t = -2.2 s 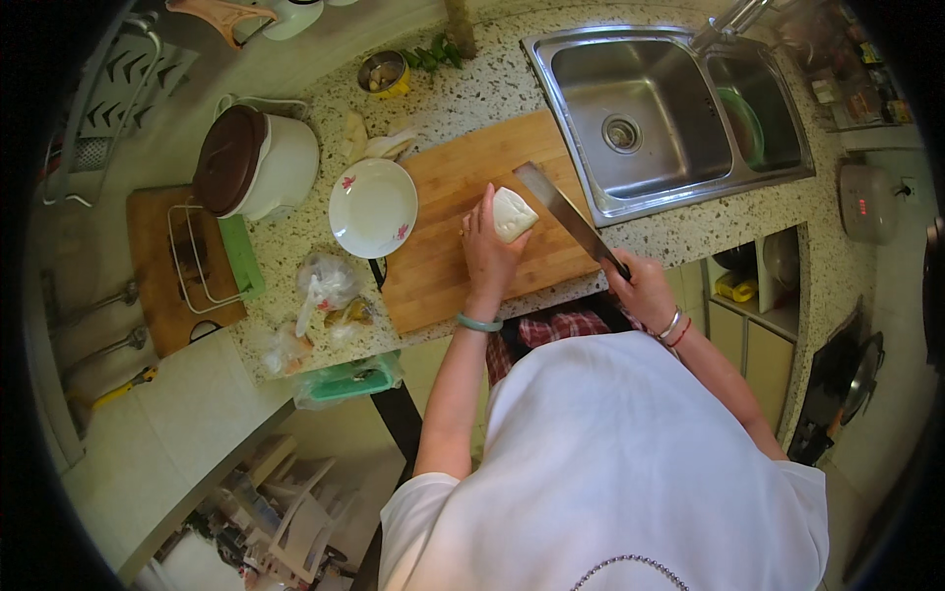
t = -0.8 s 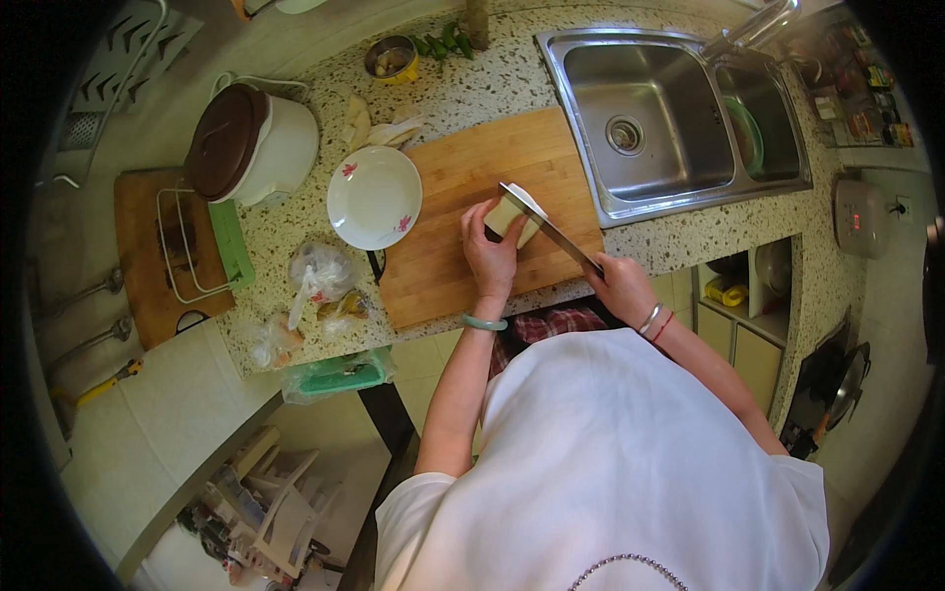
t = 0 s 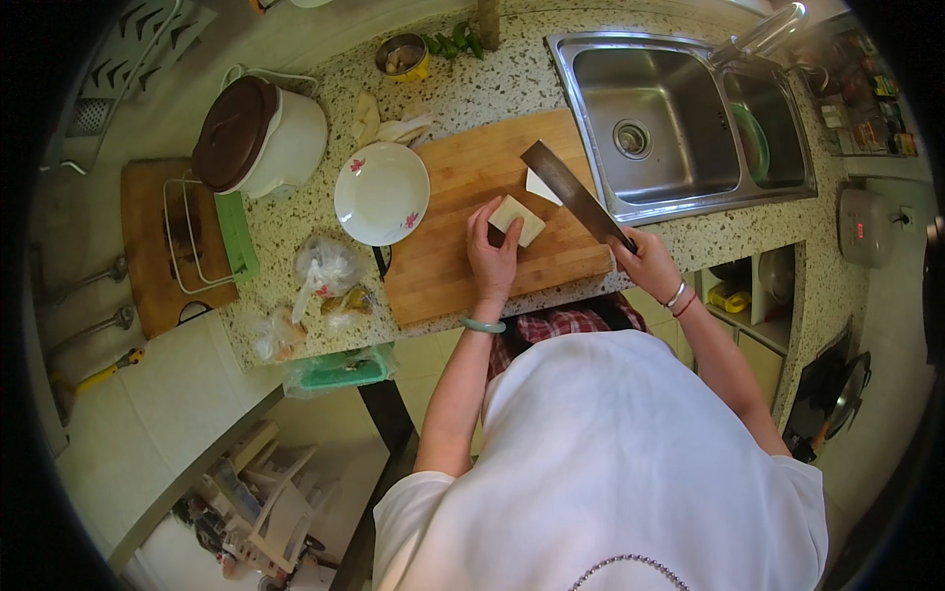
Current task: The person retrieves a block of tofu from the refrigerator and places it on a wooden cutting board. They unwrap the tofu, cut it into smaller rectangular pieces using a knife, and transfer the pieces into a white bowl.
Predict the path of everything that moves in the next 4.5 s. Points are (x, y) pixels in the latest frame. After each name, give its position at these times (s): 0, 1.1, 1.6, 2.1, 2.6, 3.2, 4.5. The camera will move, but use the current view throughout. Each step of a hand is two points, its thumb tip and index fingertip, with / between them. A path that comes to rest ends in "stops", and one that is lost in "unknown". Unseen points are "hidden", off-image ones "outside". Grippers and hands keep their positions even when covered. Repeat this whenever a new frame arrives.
steel cleaver with black handle: (576, 197) (553, 240) (554, 234) (553, 230) (540, 245) (547, 242) (532, 254)
white tofu block: (517, 222) (517, 224) (504, 236) (502, 247) (491, 245) (493, 246) (479, 251)
left hand: (517, 220)/(498, 201) (513, 223)/(492, 212) (497, 247)/(481, 234) (518, 268)/(482, 224) (512, 257)/(464, 225) (516, 259)/(474, 218) (493, 259)/(459, 242)
right hand: (610, 242)/(611, 247) (585, 279)/(587, 275) (588, 268)/(589, 268) (589, 269)/(587, 262) (579, 279)/(577, 268) (582, 278)/(581, 270) (572, 285)/(571, 273)

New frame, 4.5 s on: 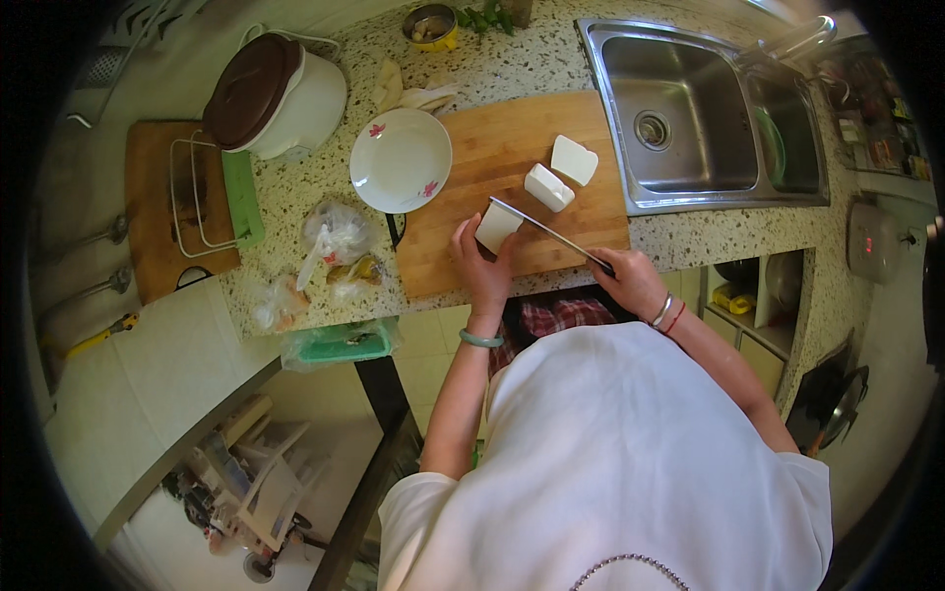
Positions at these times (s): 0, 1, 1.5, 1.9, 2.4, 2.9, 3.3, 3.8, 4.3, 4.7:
steel cleaver with black handle: (552, 233) (545, 241) (544, 241) (545, 241) (535, 249) (536, 254) (565, 223) (556, 232) (544, 244) (537, 251)
left hand: (511, 236)/(478, 215) (505, 229)/(481, 218) (504, 230)/(480, 218) (500, 240)/(476, 227) (497, 243)/(472, 232) (497, 248)/(473, 228) (494, 251)/(522, 203) (521, 239)/(487, 199) (514, 244)/(478, 210) (510, 244)/(477, 214)
right hand: (591, 267)/(590, 255) (587, 276)/(585, 265) (581, 273)/(583, 267) (583, 276)/(582, 263) (574, 283)/(576, 277) (574, 284)/(576, 277) (601, 271)/(599, 266) (587, 276)/(588, 268) (577, 284)/(577, 276) (571, 289)/(571, 278)

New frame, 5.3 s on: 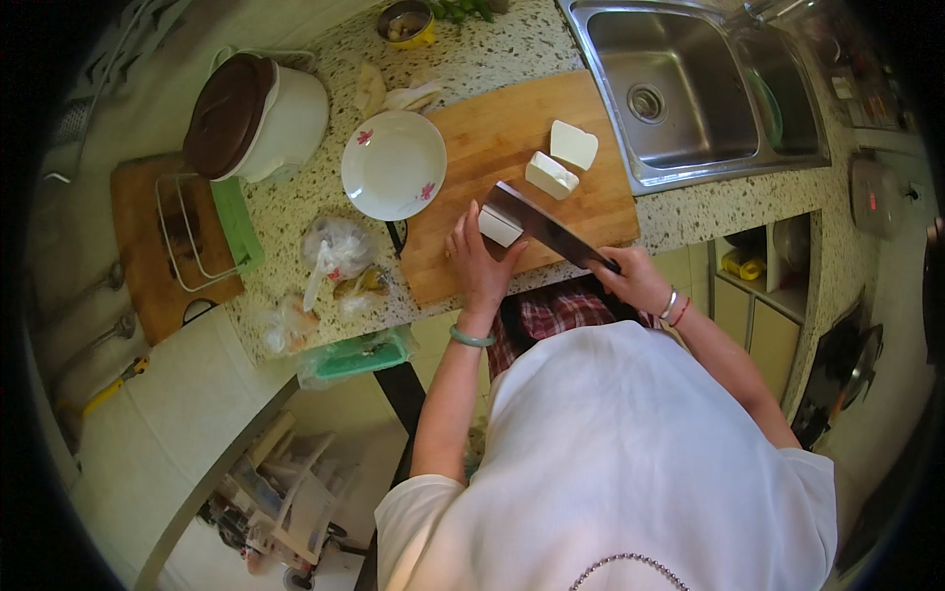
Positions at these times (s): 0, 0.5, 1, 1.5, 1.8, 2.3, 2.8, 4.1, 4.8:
steel cleaver with black handle: (549, 230) (563, 225) (550, 214) (478, 167) (543, 159) (616, 191) (596, 210) (568, 223) (564, 233)
white tofu block: (499, 225) (502, 218) (497, 204) (401, 159) stops
white tofu slab: (552, 174) (552, 174) (552, 174) (552, 174) (553, 176) (554, 178) (530, 212) stops
left hand: (518, 239)/(477, 204) (515, 240)/(482, 188) (515, 215)/(475, 175) (412, 182)/(374, 154) (414, 193)/(382, 169) (577, 200)/(554, 149) (554, 229)/(523, 196) (546, 223)/(509, 200) (532, 227)/(500, 208)
right hand: (589, 265)/(593, 266) (593, 255)/(604, 276) (580, 250)/(593, 271) (517, 210)/(524, 215) (583, 216)/(582, 223) (649, 244)/(648, 243) (631, 254)/(625, 240) (611, 259)/(607, 244) (608, 267)/(603, 251)

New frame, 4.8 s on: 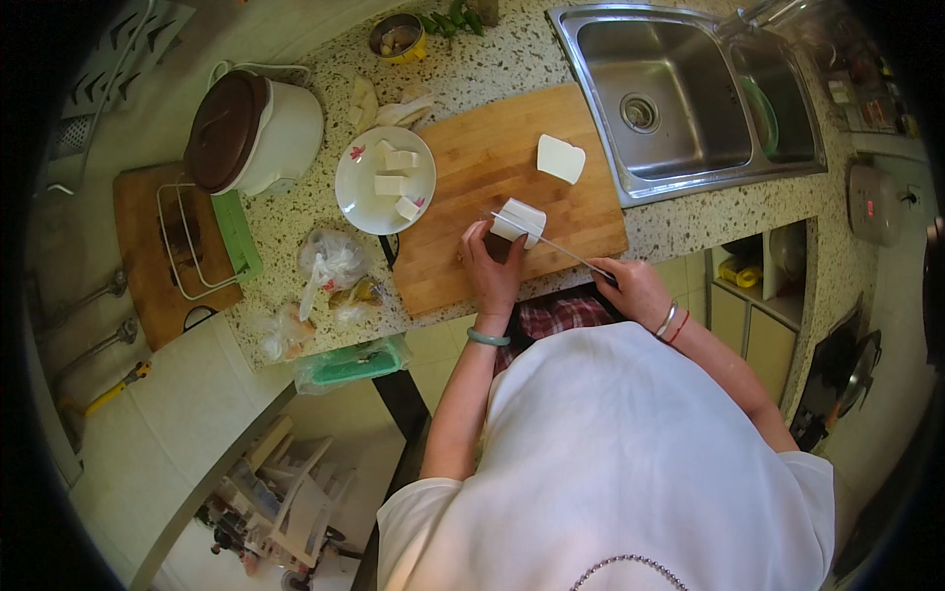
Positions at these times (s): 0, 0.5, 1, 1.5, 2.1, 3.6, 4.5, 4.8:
steel cleaver with black handle: (552, 245) (548, 247) (576, 229) (581, 223) (565, 235) (561, 239) (550, 244) (580, 223)
left hand: (521, 239)/(489, 221) (519, 239)/(490, 223) (507, 247)/(506, 206) (527, 229)/(519, 197) (530, 228)/(502, 202) (524, 232)/(495, 212) (519, 236)/(490, 218) (532, 244)/(494, 197)
right hand: (595, 279)/(591, 263) (591, 278)/(588, 267) (611, 274)/(606, 258) (612, 269)/(609, 260) (601, 274)/(598, 263) (594, 278)/(593, 266) (587, 275)/(588, 273) (610, 263)/(613, 272)

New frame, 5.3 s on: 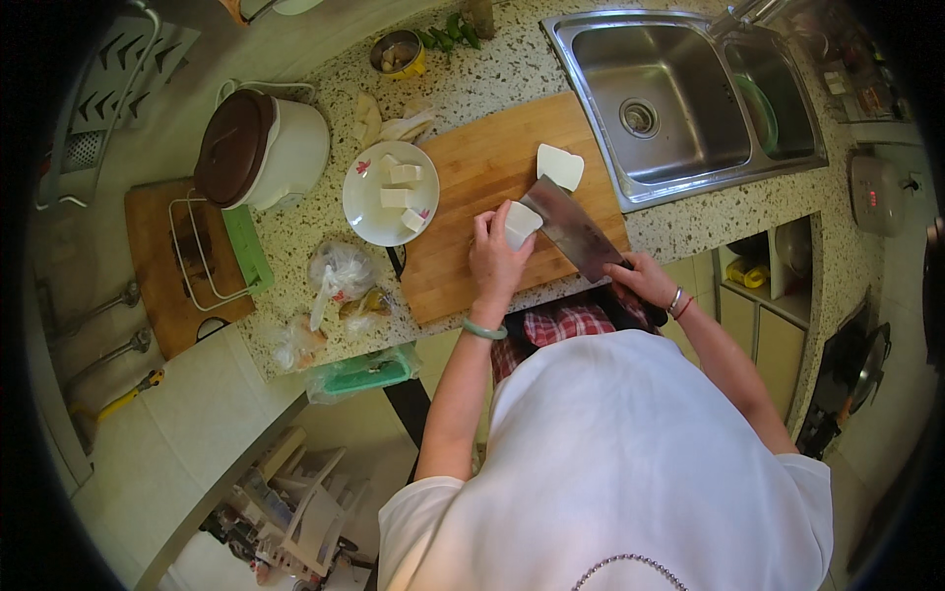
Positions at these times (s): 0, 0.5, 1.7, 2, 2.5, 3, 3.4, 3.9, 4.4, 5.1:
steel cleaver with black handle: (579, 236) (566, 229) (617, 174) (614, 190) (602, 204) (581, 221) (579, 222) (594, 206) (578, 220) (592, 201)
white tofu slab: (560, 165) (560, 165) (560, 165) (560, 167) (546, 187) (538, 205) stops
white tofu slab: (521, 223) (506, 220) (378, 205) (383, 211) stops
left hand: (532, 237)/(506, 202) (521, 230)/(491, 201) (419, 198)/(392, 181) (567, 195)/(540, 148) (550, 206)/(545, 163) (533, 207)/(513, 195) (533, 206)/(512, 196) (550, 233)/(532, 175) (526, 200)/(511, 192) (540, 218)/(531, 185)
right hand: (604, 266)/(616, 284) (593, 261)/(606, 278) (634, 221)/(631, 233) (636, 234)/(636, 246) (630, 248)/(631, 255) (618, 259)/(612, 239) (618, 258)/(613, 241) (626, 251)/(623, 237) (615, 256)/(612, 241) (625, 250)/(623, 243)

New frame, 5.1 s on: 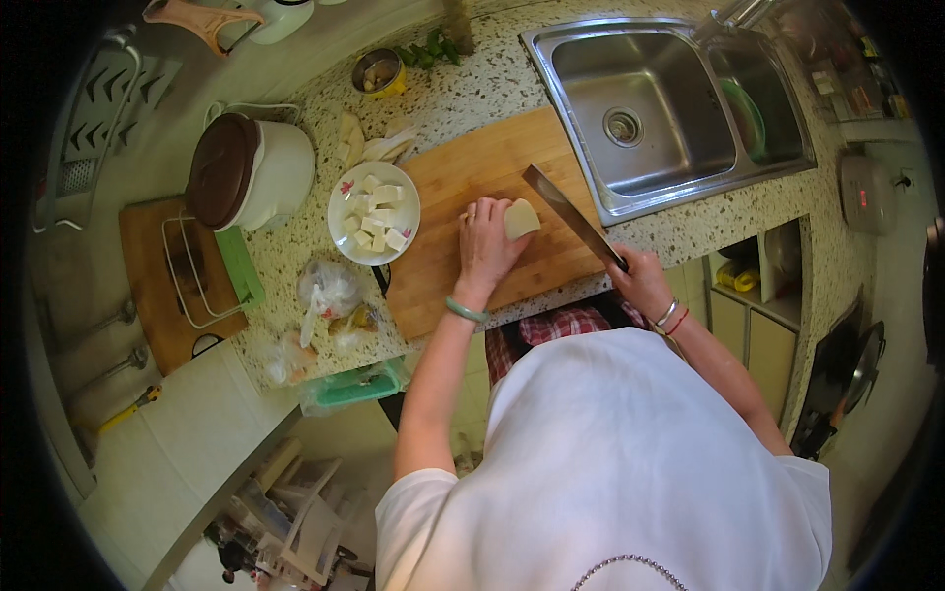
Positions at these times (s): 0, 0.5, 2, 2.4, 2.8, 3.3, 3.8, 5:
steel cleaver with black handle: (573, 216) (562, 234) (559, 240) (558, 237) (556, 246) (559, 232) (556, 248) (564, 244)
left hand: (522, 234)/(512, 201) (525, 238)/(499, 207) (510, 220)/(496, 216) (506, 225)/(494, 221) (503, 229)/(492, 228) (501, 228)/(493, 228) (502, 230)/(493, 228) (503, 236)/(493, 224)
right hand: (607, 263)/(605, 256) (596, 275)/(594, 262) (595, 276)/(593, 261) (594, 274)/(592, 262) (593, 280)/(589, 265) (596, 270)/(592, 256) (595, 286)/(590, 269) (601, 277)/(596, 263)

